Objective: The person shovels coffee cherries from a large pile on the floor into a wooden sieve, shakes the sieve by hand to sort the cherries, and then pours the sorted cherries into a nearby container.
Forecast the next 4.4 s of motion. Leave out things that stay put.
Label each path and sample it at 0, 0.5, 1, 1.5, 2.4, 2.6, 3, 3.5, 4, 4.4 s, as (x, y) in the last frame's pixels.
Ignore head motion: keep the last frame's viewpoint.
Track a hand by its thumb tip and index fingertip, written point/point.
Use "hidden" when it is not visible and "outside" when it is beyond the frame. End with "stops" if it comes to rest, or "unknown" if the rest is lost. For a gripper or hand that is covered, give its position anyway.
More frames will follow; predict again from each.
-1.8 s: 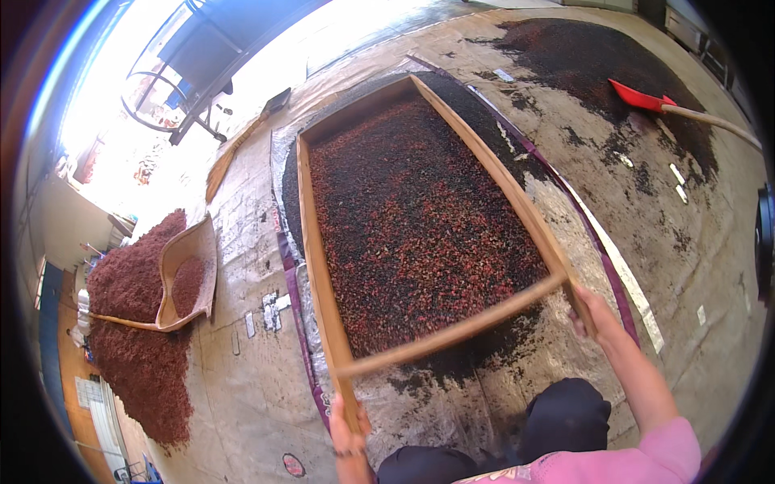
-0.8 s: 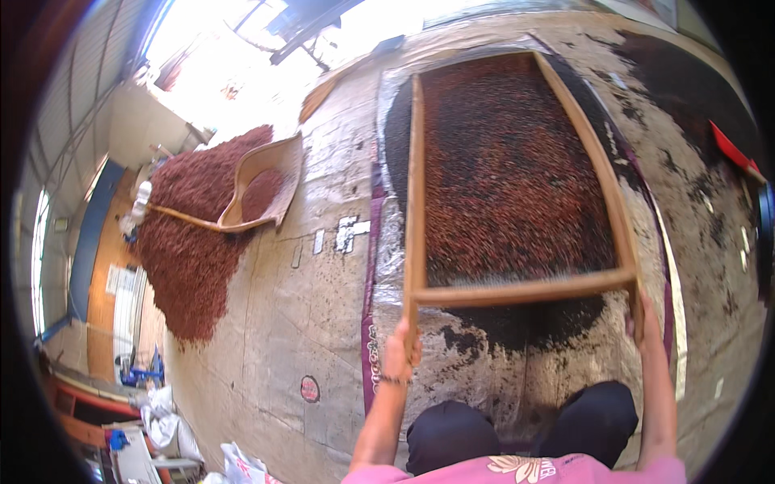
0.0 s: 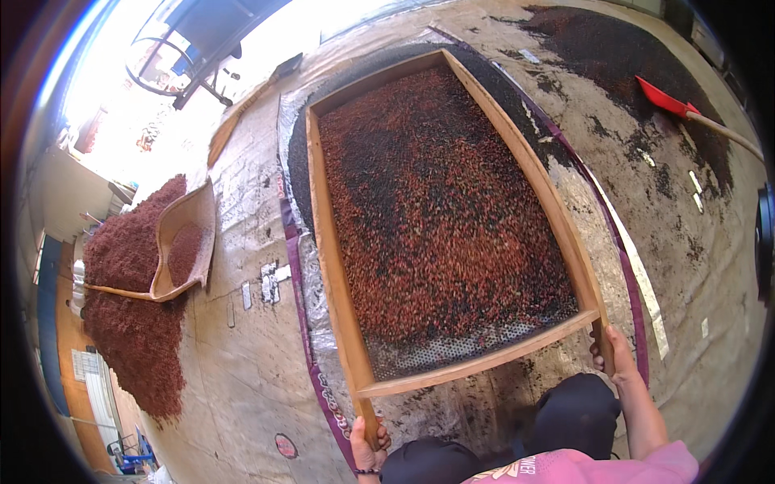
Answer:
rectangular wooden sieve with handles: (438, 212) (422, 187) (404, 163) (409, 188) (416, 181) (442, 215) (393, 162) (385, 190) (419, 205) (418, 184)
left hand: (355, 415)/(372, 416) (335, 380)/(354, 384) (309, 327)/(329, 338) (324, 361)/(342, 369) (329, 359)/(346, 364) (361, 417)/(380, 419) (320, 334)/(339, 343) (332, 336)/(350, 347) (342, 403)/(361, 408) (329, 358)/(346, 366)
right hand: (609, 317)/(594, 331) (599, 281)/(584, 298) (584, 230)/(572, 244) (590, 261)/(580, 274) (593, 259)/(583, 271) (615, 322)/(602, 327) (596, 236)/(583, 246) (589, 242)/(578, 251) (606, 309)/(594, 319) (598, 267)/(586, 280)

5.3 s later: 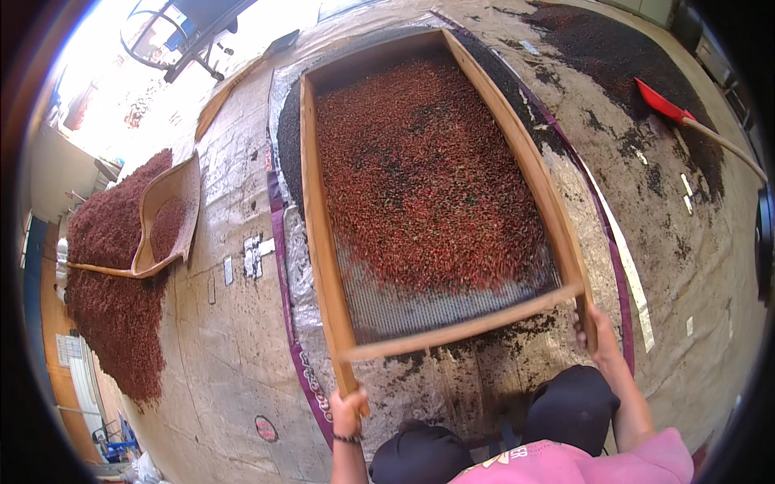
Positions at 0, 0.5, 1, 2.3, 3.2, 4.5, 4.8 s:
rectangular wooden sieve with handles: (424, 188) (425, 184) (425, 183) (462, 160) (452, 155) (440, 179) (427, 171)
left hand: (362, 388)/(357, 382) (361, 386)/(355, 376) (353, 378)/(348, 369) (398, 375)/(391, 366) (397, 365)/(387, 358) (375, 377)/(370, 371) (354, 377)/(351, 368)
right hand: (593, 299)/(580, 310) (598, 290)/(583, 305) (597, 285)/(582, 300) (624, 260)/(610, 276) (620, 252)/(603, 268) (620, 245)/(606, 259) (617, 248)/(602, 266)

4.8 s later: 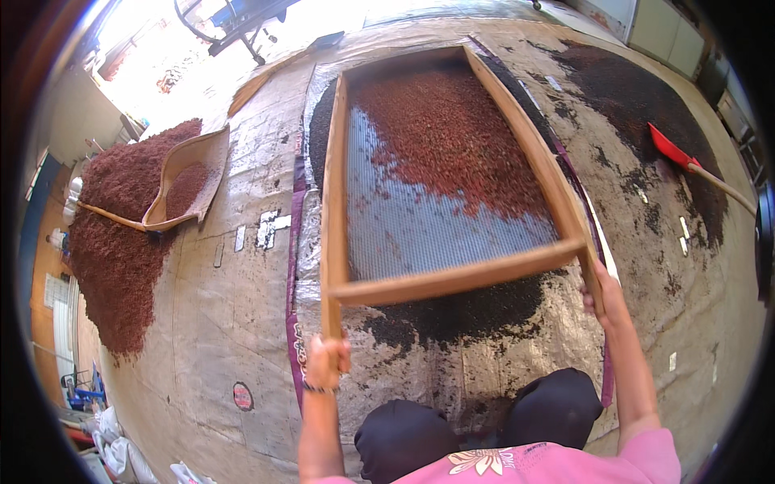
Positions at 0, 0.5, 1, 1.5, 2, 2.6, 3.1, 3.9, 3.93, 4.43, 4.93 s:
rectangular wooden sieve with handles: (438, 169) (423, 176) (405, 195) (392, 181) (398, 179) (399, 164) (412, 180) (410, 208) (413, 216) (451, 268) (516, 317)
left hand: (342, 348)/(340, 342) (331, 366)/(330, 356) (317, 369)/(317, 359) (320, 356)/(322, 348) (329, 349)/(330, 338) (317, 323)/(318, 314) (311, 359)/(311, 346) (301, 460)/(304, 442) (299, 464)/(301, 446) outside outside
right hand: (599, 260)/(584, 277) (591, 278)/(580, 289) (565, 296)/(554, 308) (546, 284)/(541, 295) (548, 278)/(544, 293) (542, 248)/(538, 268) (557, 276)/(557, 292) (606, 397)/(605, 394) (609, 402)/(608, 400) (645, 458)/(651, 462) (687, 450)/(690, 457)

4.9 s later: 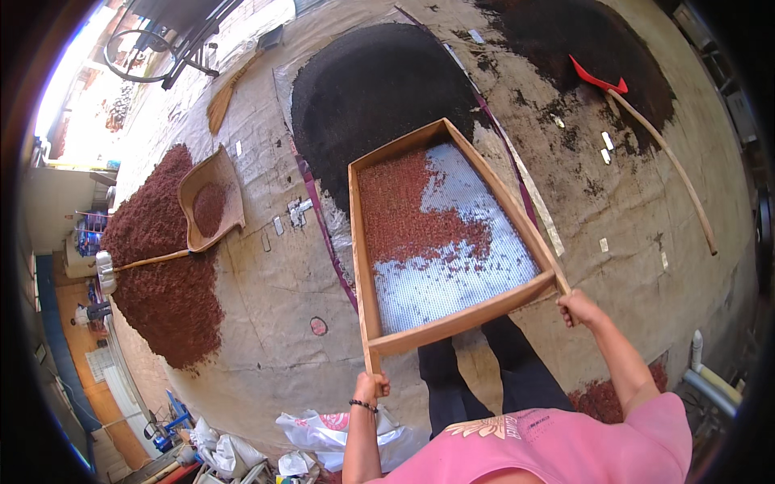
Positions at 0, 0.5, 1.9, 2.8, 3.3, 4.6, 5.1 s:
rectangular wooden sieve with handles: (436, 236) (442, 228) (446, 225) (447, 226) (394, 201) (209, 191) (181, 207)
left hand: (384, 380)/(383, 376) (399, 368)/(395, 368) (407, 386)/(403, 383) (399, 410)/(397, 407) (345, 430)/(342, 414) (210, 307)/(211, 307) (198, 301)/(201, 301)
right hand: (558, 302)/(564, 307) (580, 268)/(583, 269) (531, 185)/(524, 202) (562, 203)/(554, 215) (555, 195)/(544, 203) (264, 130)/(268, 136) (186, 163)/(191, 168)

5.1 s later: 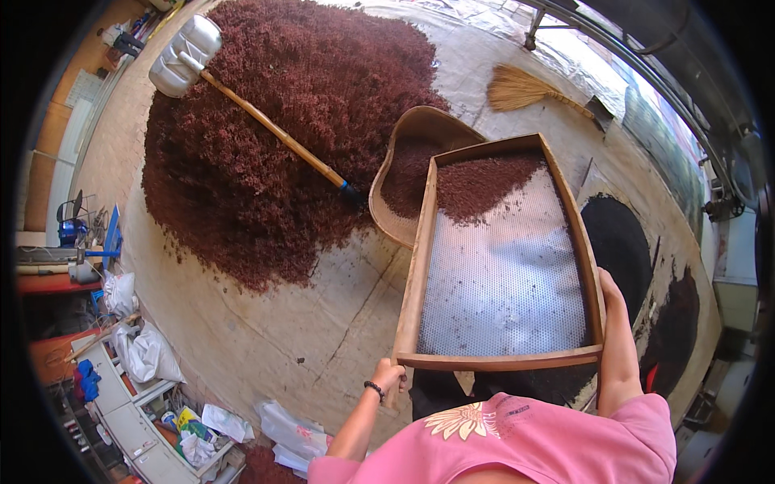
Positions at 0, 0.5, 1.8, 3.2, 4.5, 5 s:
rectangular wooden sieve with handles: (503, 252) (488, 223) (417, 197) (437, 178) (467, 194) (537, 280)
left hand: (404, 370)/(405, 371) (380, 346)/(381, 347) (332, 351)/(336, 352) (365, 351)/(367, 354) (359, 367)/(363, 367) (371, 377)/(372, 377)
right hand: (584, 267)/(577, 271) (574, 237)/(579, 236) (450, 108)/(474, 144) (460, 74)/(493, 109) (503, 79)/(535, 123) (622, 231)/(622, 270)

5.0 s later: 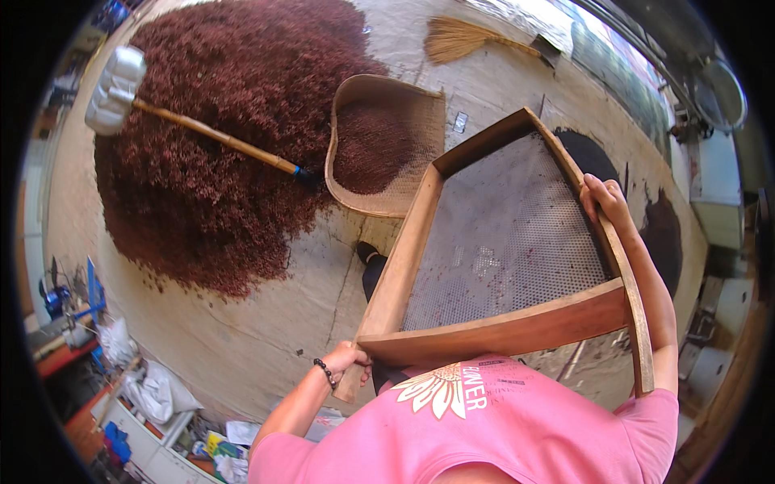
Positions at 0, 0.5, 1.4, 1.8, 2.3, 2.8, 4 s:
rectangular wooden sieve with handles: (509, 236) (583, 306) (560, 389) (542, 392) (543, 407) (558, 424) (565, 409)
left hand: (370, 360)/(371, 359) (443, 348)/(442, 348) (474, 408)/(470, 408) (499, 430)/(495, 430) (486, 433)/(483, 435) (499, 451)/(496, 452) (501, 448)/(497, 444)
right hand: (589, 175)/(595, 213) (643, 308)/(630, 329) (591, 396)/(579, 406) (543, 434)/(531, 433) (546, 445)/(537, 444) (563, 454)/(562, 453) (574, 435)/(570, 433)

